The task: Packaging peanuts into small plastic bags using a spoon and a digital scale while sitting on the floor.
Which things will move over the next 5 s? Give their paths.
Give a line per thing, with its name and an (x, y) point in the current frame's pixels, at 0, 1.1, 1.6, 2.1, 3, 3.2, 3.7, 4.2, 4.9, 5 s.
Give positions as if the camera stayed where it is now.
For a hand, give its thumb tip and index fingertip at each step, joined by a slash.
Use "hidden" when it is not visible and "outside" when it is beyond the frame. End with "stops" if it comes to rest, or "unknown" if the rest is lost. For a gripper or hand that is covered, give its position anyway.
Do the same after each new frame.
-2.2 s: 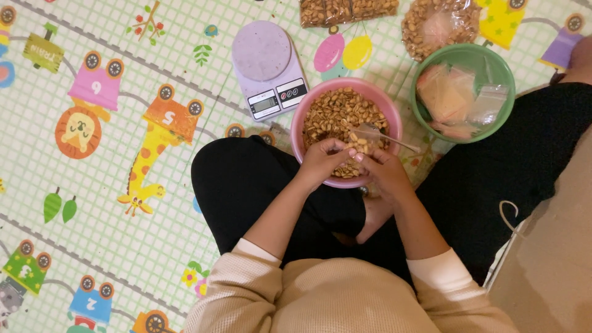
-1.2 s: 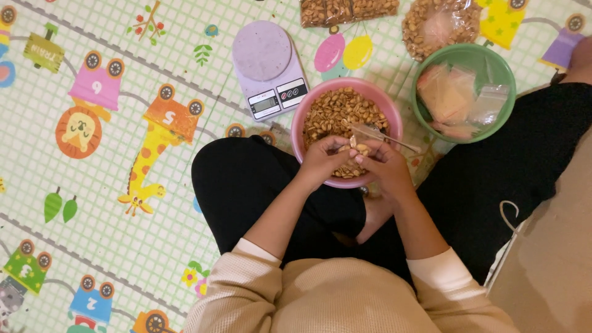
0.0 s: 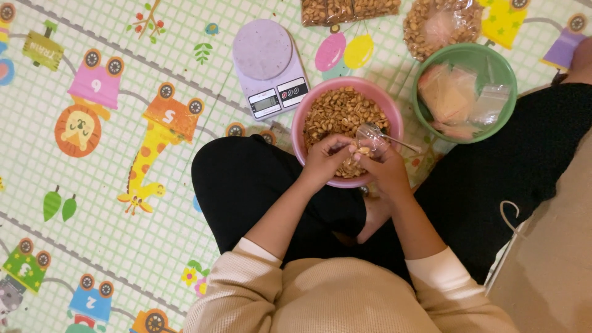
small clear plastic bag of peanuts: (364, 147) (358, 146) (360, 151) (357, 152) (356, 152) (354, 152) (354, 159) (356, 155) (358, 145) (354, 148)
left hand: (358, 150)/(358, 143) (351, 151)/(345, 136) (354, 151)/(352, 141) (350, 149)/(348, 139) (356, 156)/(351, 142) (353, 157)/(347, 145) (352, 152)/(346, 146) (355, 157)/(349, 145) (355, 157)/(347, 142) (352, 157)/(345, 142)
right hand: (355, 155)/(361, 142) (366, 150)/(376, 152) (377, 144)/(375, 139) (373, 148)/(374, 139) (365, 154)/(369, 143) (359, 158)/(365, 144) (365, 152)/(364, 146) (370, 149)/(374, 142) (366, 150)/(369, 145) (363, 154)/(369, 146)

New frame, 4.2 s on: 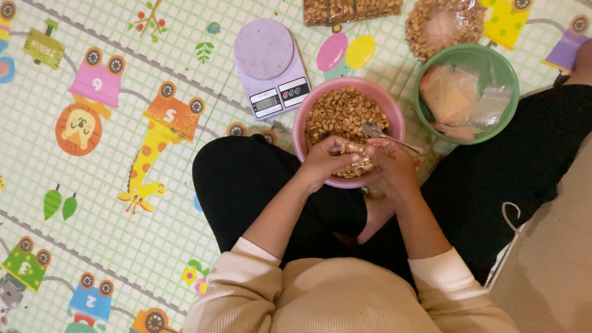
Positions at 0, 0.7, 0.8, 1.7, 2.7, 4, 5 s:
small clear plastic bag of peanuts: (357, 155) (359, 146) (356, 148) (354, 159) (358, 158) (367, 144) (358, 135)
left hand: (357, 157)/(350, 146) (356, 157)/(348, 143) (353, 158)/(346, 142) (352, 151)/(351, 150) (350, 144)/(351, 143) (354, 147)/(356, 148) (358, 155)/(354, 148)
right hand: (372, 149)/(375, 143) (367, 151)/(371, 146) (364, 155)/(370, 146) (369, 152)/(369, 146) (382, 143)/(381, 138) (385, 138)/(385, 142) (365, 152)/(368, 149)

